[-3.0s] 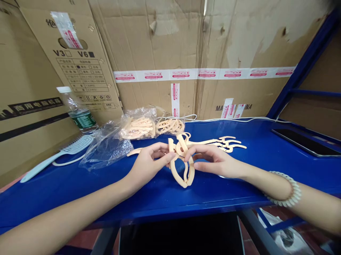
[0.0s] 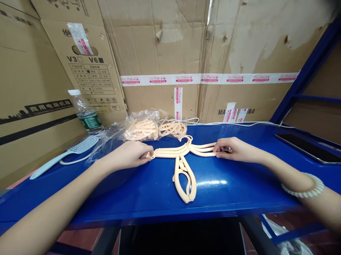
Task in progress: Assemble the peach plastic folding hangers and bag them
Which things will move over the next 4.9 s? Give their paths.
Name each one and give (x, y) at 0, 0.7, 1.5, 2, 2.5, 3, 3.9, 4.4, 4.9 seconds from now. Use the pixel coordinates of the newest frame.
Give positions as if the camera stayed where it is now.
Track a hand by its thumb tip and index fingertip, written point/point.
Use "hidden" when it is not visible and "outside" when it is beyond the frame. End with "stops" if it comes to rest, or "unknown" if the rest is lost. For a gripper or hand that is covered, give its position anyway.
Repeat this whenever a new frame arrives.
peach plastic folding hanger: (188, 146) (188, 146) (191, 141) (200, 125) (187, 137) (184, 135) (186, 134) (191, 148) (187, 151)
left hand: (147, 157)/(148, 160) (159, 163)/(153, 168) (163, 161)/(165, 161) (166, 153)/(163, 144) (168, 157)/(171, 143) (165, 148)/(166, 144) (165, 148)/(166, 143) (170, 135)/(169, 131) (182, 142)/(177, 137)
right hand: (215, 156)/(215, 155) (215, 155)/(217, 155) (222, 146)/(226, 148) (226, 139)/(230, 140) (218, 147)/(220, 148) (229, 140)/(216, 137) (220, 140)/(216, 130) (213, 123)/(212, 116) (193, 146)/(196, 135)

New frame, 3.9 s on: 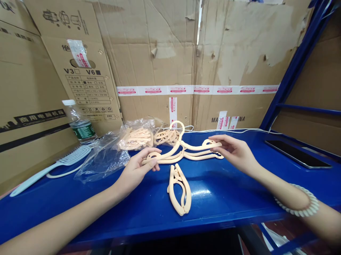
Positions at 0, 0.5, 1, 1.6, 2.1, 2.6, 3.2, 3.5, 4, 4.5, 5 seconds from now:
peach plastic folding hanger: (179, 189) (179, 189) (179, 189) (179, 189) (179, 189) (179, 189) (180, 188) (179, 188) (177, 188) (174, 186) (173, 184)
peach plastic folding hanger: (180, 144) (185, 158) (181, 160) (182, 157) (184, 166) (204, 176) (199, 184) (200, 186) (198, 189) (195, 185) (194, 183)
left hand: (160, 157)/(161, 152) (165, 144)/(163, 140) (176, 152)/(172, 146) (175, 151)/(173, 149) (180, 158)/(179, 152) (182, 177)/(182, 166) (181, 215)/(184, 194) (178, 213)/(182, 192) (176, 213)/(186, 192) (173, 209)/(184, 190) (172, 186)/(178, 175)
right hand: (213, 148)/(209, 139) (205, 132)/(204, 125) (186, 155)/(189, 144) (188, 152)/(183, 143) (186, 159)/(181, 153) (201, 164)/(189, 154) (193, 170)/(192, 163) (196, 173)/(191, 161) (209, 214)/(188, 179) (206, 211)/(182, 178) (202, 188)/(185, 158)

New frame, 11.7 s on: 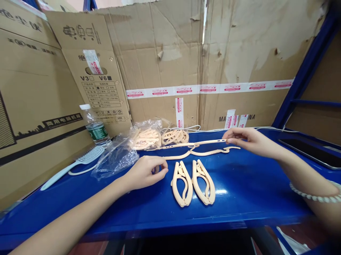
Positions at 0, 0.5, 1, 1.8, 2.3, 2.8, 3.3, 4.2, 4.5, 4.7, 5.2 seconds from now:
peach plastic folding hanger: (193, 145) (205, 145) (191, 149) (186, 138) (186, 138) (193, 162) (187, 171) (186, 167) (186, 170) (187, 175) (218, 165)
left hand: (165, 170)/(165, 173) (164, 151)/(169, 156) (169, 159)/(161, 137) (164, 151)/(164, 156) (165, 151)/(164, 157) (170, 158)/(164, 162) (177, 162)/(174, 167) (178, 162)/(176, 158) (179, 165)/(178, 161) (181, 167)/(180, 161) (191, 216)/(203, 186)
right hand: (226, 140)/(226, 142) (249, 136)/(246, 137) (231, 140)/(229, 142) (223, 139)/(222, 138) (221, 143)/(213, 138) (220, 142)/(216, 136) (206, 172)/(197, 170) (207, 183)/(188, 164) (208, 185)/(189, 174) (209, 187)/(190, 180) (220, 158)/(219, 167)

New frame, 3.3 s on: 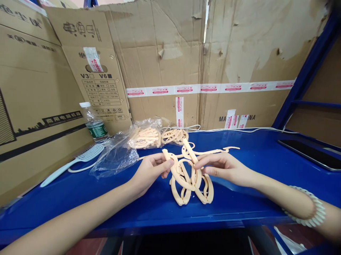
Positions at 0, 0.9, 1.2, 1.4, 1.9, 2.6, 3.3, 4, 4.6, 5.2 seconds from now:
peach plastic folding hanger: (180, 191) (180, 191) (180, 191) (180, 191) (183, 183) (180, 178) (177, 178) (176, 177) stops
peach plastic folding hanger: (204, 187) (204, 187) (204, 187) (204, 187) (204, 187) (197, 176) (196, 176) (193, 173) stops
peach plastic folding hanger: (186, 170) (185, 166) (185, 169) (185, 174) (217, 165) (218, 177) (215, 175) stops
left hand: (176, 161)/(173, 166) (176, 161)/(175, 157) (178, 164)/(177, 160) (180, 166)/(179, 160) (189, 214)/(202, 185) (185, 231)/(202, 195) (181, 201)/(195, 183) (175, 199)/(188, 176) (172, 191)/(179, 178) (169, 168)/(174, 165)
right hand: (205, 171)/(196, 169) (206, 183)/(187, 163) (206, 184)/(188, 173) (207, 186)/(188, 179) (219, 157)/(218, 166) (225, 184)/(216, 173) (202, 199)/(189, 163) (222, 178)/(206, 159) (226, 197)/(202, 167) (213, 169)/(203, 158)

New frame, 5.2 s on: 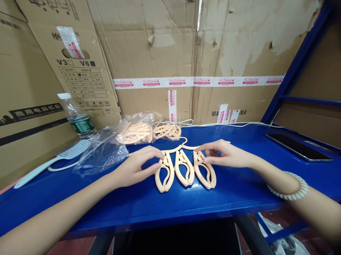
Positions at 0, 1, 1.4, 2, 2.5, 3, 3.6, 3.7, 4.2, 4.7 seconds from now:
peach plastic folding hanger: (182, 146) (181, 146) (181, 146) (183, 144) (192, 121) (176, 134) (177, 135) (177, 136) (175, 134) (182, 146)
left hand: (159, 164)/(164, 161) (144, 158)/(145, 163) (144, 159)/(147, 162) (152, 156)/(150, 161) (158, 156)/(159, 157) (159, 156)/(155, 142) (157, 149)/(158, 148) (157, 150)/(158, 149) (157, 149)/(158, 149) (159, 151)/(158, 152)
right hand: (204, 163)/(194, 152) (211, 146)/(207, 145) (209, 145)/(206, 146) (211, 141)/(211, 143) (225, 125)/(223, 126) (212, 135)/(208, 135) (216, 136)/(207, 135) (220, 136)/(208, 135) (208, 139)/(204, 127) (210, 134)/(206, 130)

